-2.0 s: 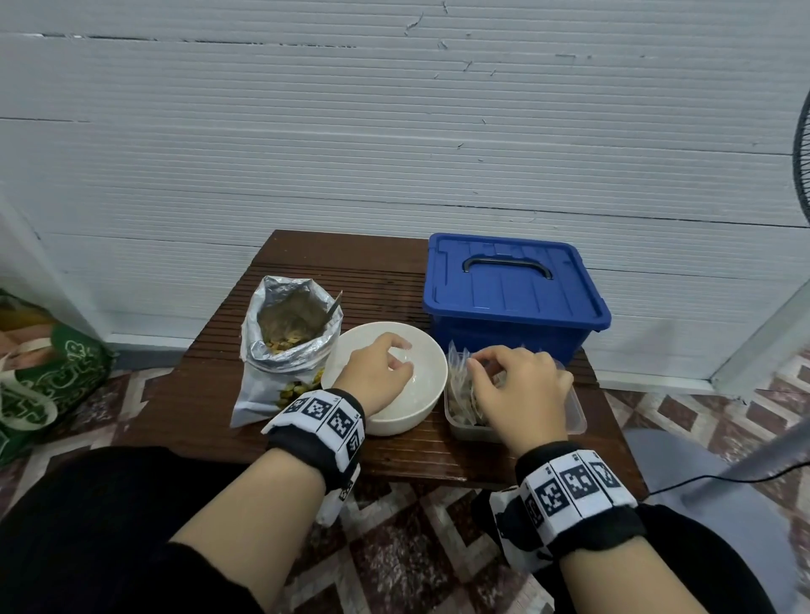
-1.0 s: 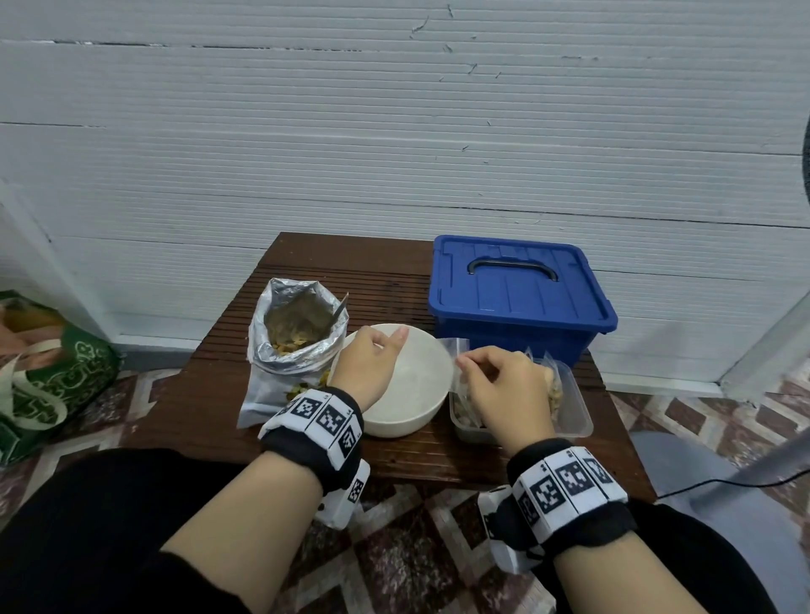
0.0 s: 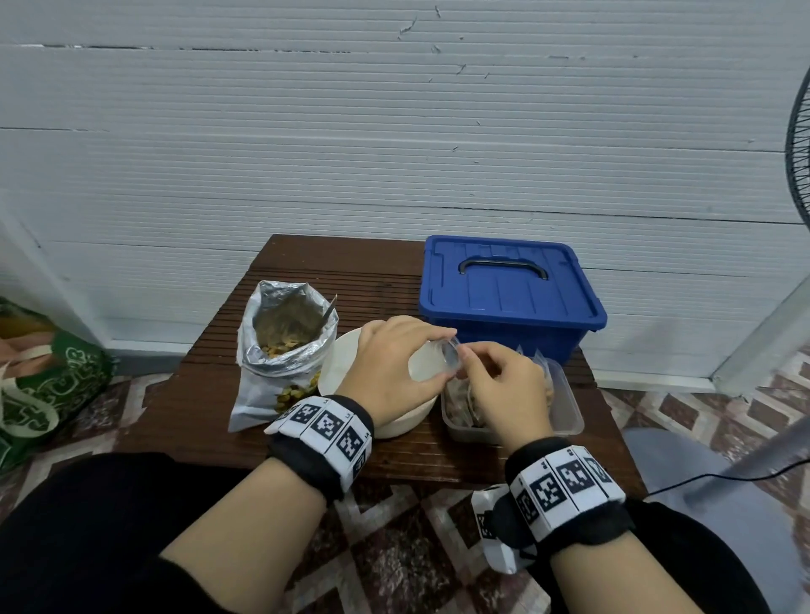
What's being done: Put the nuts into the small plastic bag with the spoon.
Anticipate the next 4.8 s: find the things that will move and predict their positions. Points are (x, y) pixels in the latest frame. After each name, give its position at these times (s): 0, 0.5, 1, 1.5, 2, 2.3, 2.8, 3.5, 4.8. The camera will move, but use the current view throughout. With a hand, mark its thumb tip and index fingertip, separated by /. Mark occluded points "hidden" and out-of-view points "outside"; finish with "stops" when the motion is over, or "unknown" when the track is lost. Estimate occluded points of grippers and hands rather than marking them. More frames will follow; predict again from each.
metal spoon: (325, 315) (325, 315) (325, 315) (325, 315) (304, 324) (299, 310) (324, 318) (348, 297) (298, 248)
small clear plastic bag: (448, 358) (444, 354) (421, 315) (261, 238) (246, 275) (254, 281) (259, 285) (212, 306) (252, 295)
left hand: (457, 372)/(456, 334) (454, 372)/(446, 322) (438, 332)/(429, 287) (289, 255)/(268, 210) (274, 281)/(263, 254) (280, 289)/(270, 265) (283, 288)/(278, 271) (247, 302)/(232, 279) (285, 305)/(277, 281)
right hand: (464, 351)/(455, 352) (462, 354)/(457, 348) (468, 344)/(467, 322) (336, 307)/(343, 294) (304, 310)/(298, 310) (303, 303)/(297, 306) (333, 288)/(315, 303) (402, 244)/(378, 261) (334, 192)/(312, 204)

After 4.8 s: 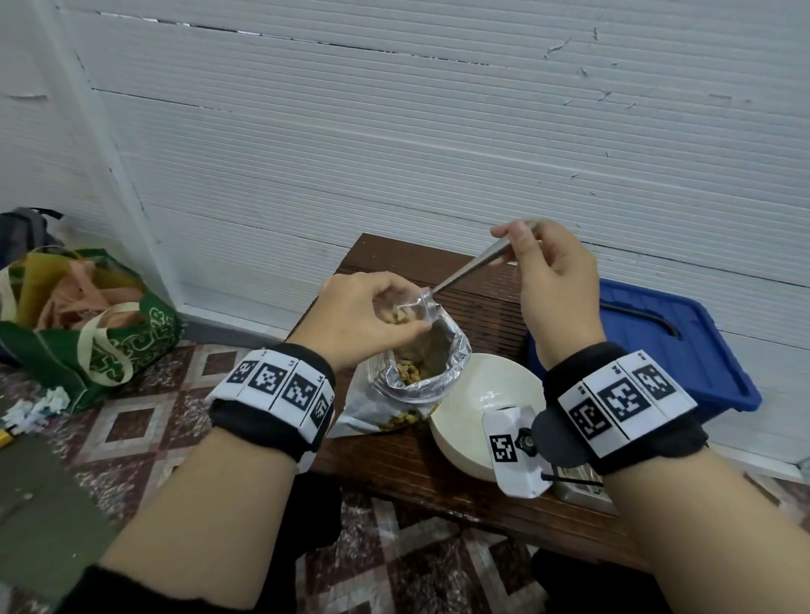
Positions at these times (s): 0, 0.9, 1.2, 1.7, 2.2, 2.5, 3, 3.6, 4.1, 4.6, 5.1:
metal spoon: (458, 275) (431, 353) (444, 350) (460, 346) (481, 330) (503, 293) (465, 273) (456, 315) (444, 345) (455, 350) (484, 325)
small clear plastic bag: (400, 314) (391, 312) (389, 313) (380, 309) (368, 308) (383, 315) (403, 311) (382, 317) (380, 323) (382, 322) (369, 321)
left hand: (433, 332)/(423, 303) (418, 316)/(407, 299) (424, 316)/(409, 299) (410, 308)/(398, 295) (399, 310)/(390, 294) (413, 330)/(402, 298) (429, 327)/(422, 303) (410, 312)/(403, 304) (408, 310)/(398, 306) stops
right hand: (518, 226)/(493, 235) (442, 347)/(427, 354) (460, 327)/(443, 338) (508, 312)/(484, 323) (555, 297)/(525, 315) (589, 258)/(558, 268) (524, 222)/(497, 232) (492, 269)/(473, 274) (460, 322)/(441, 331) (498, 318)/(473, 329) (559, 287)/(526, 301)

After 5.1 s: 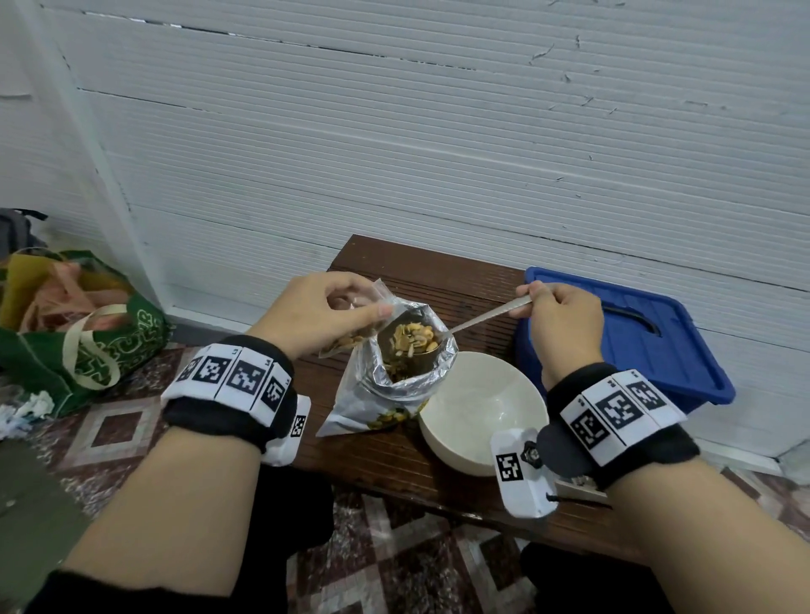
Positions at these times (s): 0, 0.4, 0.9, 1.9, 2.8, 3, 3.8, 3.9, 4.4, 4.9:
metal spoon: (471, 323) (488, 290) (470, 294) (470, 265) (434, 349) (441, 344) stops
small clear plastic bag: (358, 319) (376, 314) (393, 316) (402, 306) (394, 294) (413, 292) (603, 377) (610, 397) (579, 405) (662, 439)
left hand: (393, 312)/(385, 305) (405, 328)/(398, 307) (422, 335)/(413, 308) (420, 315)/(408, 306) (407, 285)/(404, 264) (430, 280)/(428, 254) (619, 381)/(615, 336) (617, 410)/(610, 353) (569, 415)/(581, 391) (552, 399)/(550, 374)
right hand: (542, 285)/(511, 299) (565, 251)/(535, 262) (531, 252)/(502, 267) (540, 219)/(517, 225) (452, 319)/(446, 324) (481, 299)/(470, 320) (640, 348)/(626, 369) (636, 369)/(628, 393) (572, 404)/(587, 396) (684, 410)/(680, 424)

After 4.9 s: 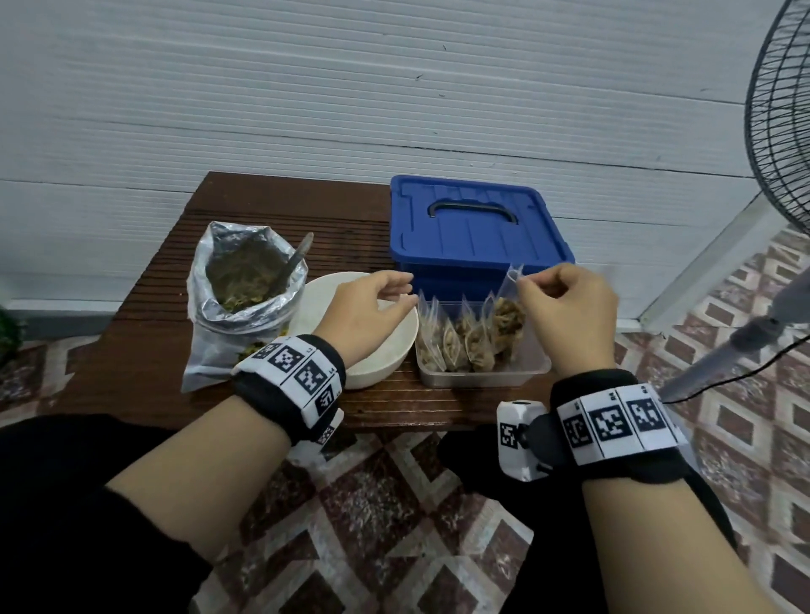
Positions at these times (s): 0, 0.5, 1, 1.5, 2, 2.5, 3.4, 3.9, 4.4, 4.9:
small clear plastic bag: (508, 311) (511, 332) (514, 332) (499, 331) hidden hidden hidden hidden hidden hidden
small clear plastic bag: (425, 330) (425, 330) (425, 330) (425, 330) (425, 330) (425, 330) (445, 295) (433, 301) (426, 306) (412, 293)
left hand: (414, 299)/(413, 276) (389, 335)/(378, 305) (385, 362)/(380, 322) (385, 353)/(375, 320) (380, 318)/(377, 318) (386, 287)/(384, 288) (440, 302)/(436, 260) (451, 334)/(443, 270) (441, 328)/(428, 287) (433, 310)/(428, 286)
right hand: (523, 281)/(519, 294) (526, 299)/(526, 312) (505, 320)/(515, 341) (488, 295)/(492, 311) (466, 295)/(469, 308) (426, 305)/(433, 303) (458, 284)/(446, 288) (451, 274)/(437, 280) (439, 297)/(444, 315) (428, 321)/(425, 307)

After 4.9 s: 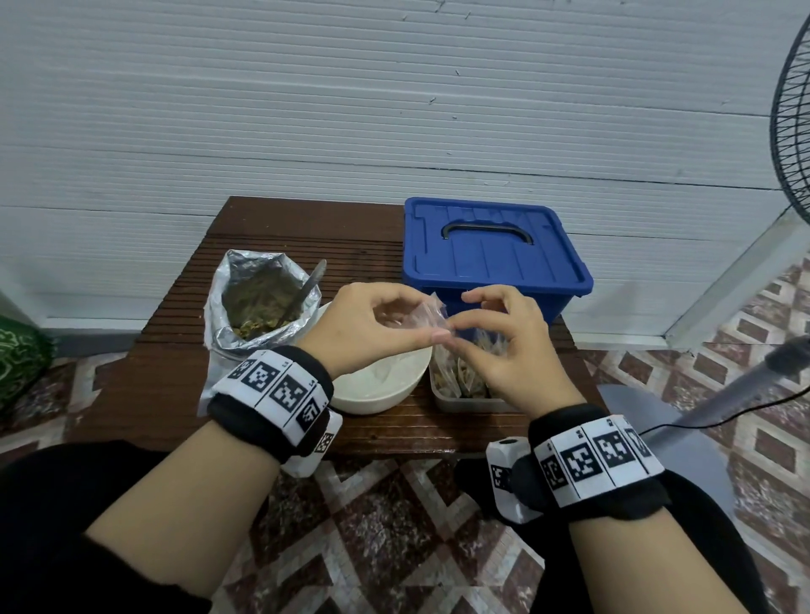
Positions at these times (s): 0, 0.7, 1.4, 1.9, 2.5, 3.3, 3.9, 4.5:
metal spoon: (305, 290) (305, 290) (305, 290) (305, 290) (305, 290) (290, 307) (290, 292) (296, 296)
small clear plastic bag: (425, 318) (425, 328) (429, 337) (419, 326) (257, 226) (245, 231) (189, 254) (225, 278)
left hand: (446, 338)/(441, 311) (430, 353)/(432, 319) (440, 358)/(445, 313) (435, 333)/(432, 307) (273, 207)/(268, 185) (256, 240)/(245, 226) (203, 266)/(195, 230) (238, 292)/(235, 260)
right hand: (441, 347)/(438, 333) (441, 356)/(439, 354) (447, 357)/(436, 353) (464, 316)/(461, 292) (332, 260)/(349, 256) (292, 295)/(287, 302) (295, 268)/(303, 299) (331, 251)/(313, 269)

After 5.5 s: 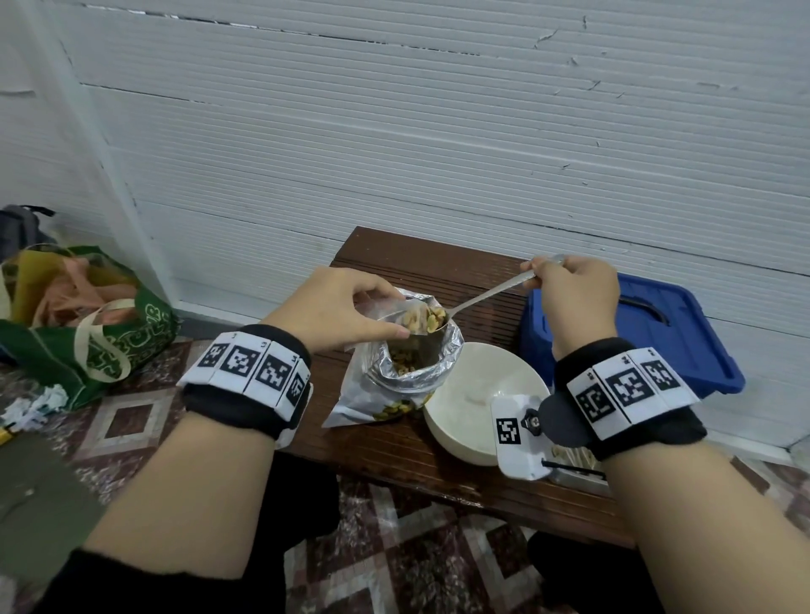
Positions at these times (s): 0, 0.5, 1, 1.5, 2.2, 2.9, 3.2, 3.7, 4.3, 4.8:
metal spoon: (481, 297) (470, 288) (467, 269) (503, 232) (422, 350) (458, 333) (486, 308) (489, 288) (474, 284) (457, 275)
small clear plastic bag: (400, 315) (404, 313) (411, 299) (381, 291) (378, 313) (371, 306) (369, 312) (394, 312) (398, 311) (405, 308)
left hand: (410, 337)/(406, 306) (427, 340)/(415, 299) (451, 314)/(433, 292) (411, 295)/(397, 284) (416, 312)/(400, 301) (407, 299)/(396, 296) (404, 306)/(394, 301) (422, 332)/(409, 306) (427, 332)/(417, 298) (434, 323)/(421, 300)
right hand: (542, 261)/(522, 279) (523, 248)/(504, 265) (522, 227)/(505, 250) (576, 189)/(556, 194) (425, 335)/(422, 349) (514, 294)/(492, 310) (553, 263)/(529, 282) (544, 247)/(522, 266) (528, 245)/(506, 261) (503, 238)/(489, 265)

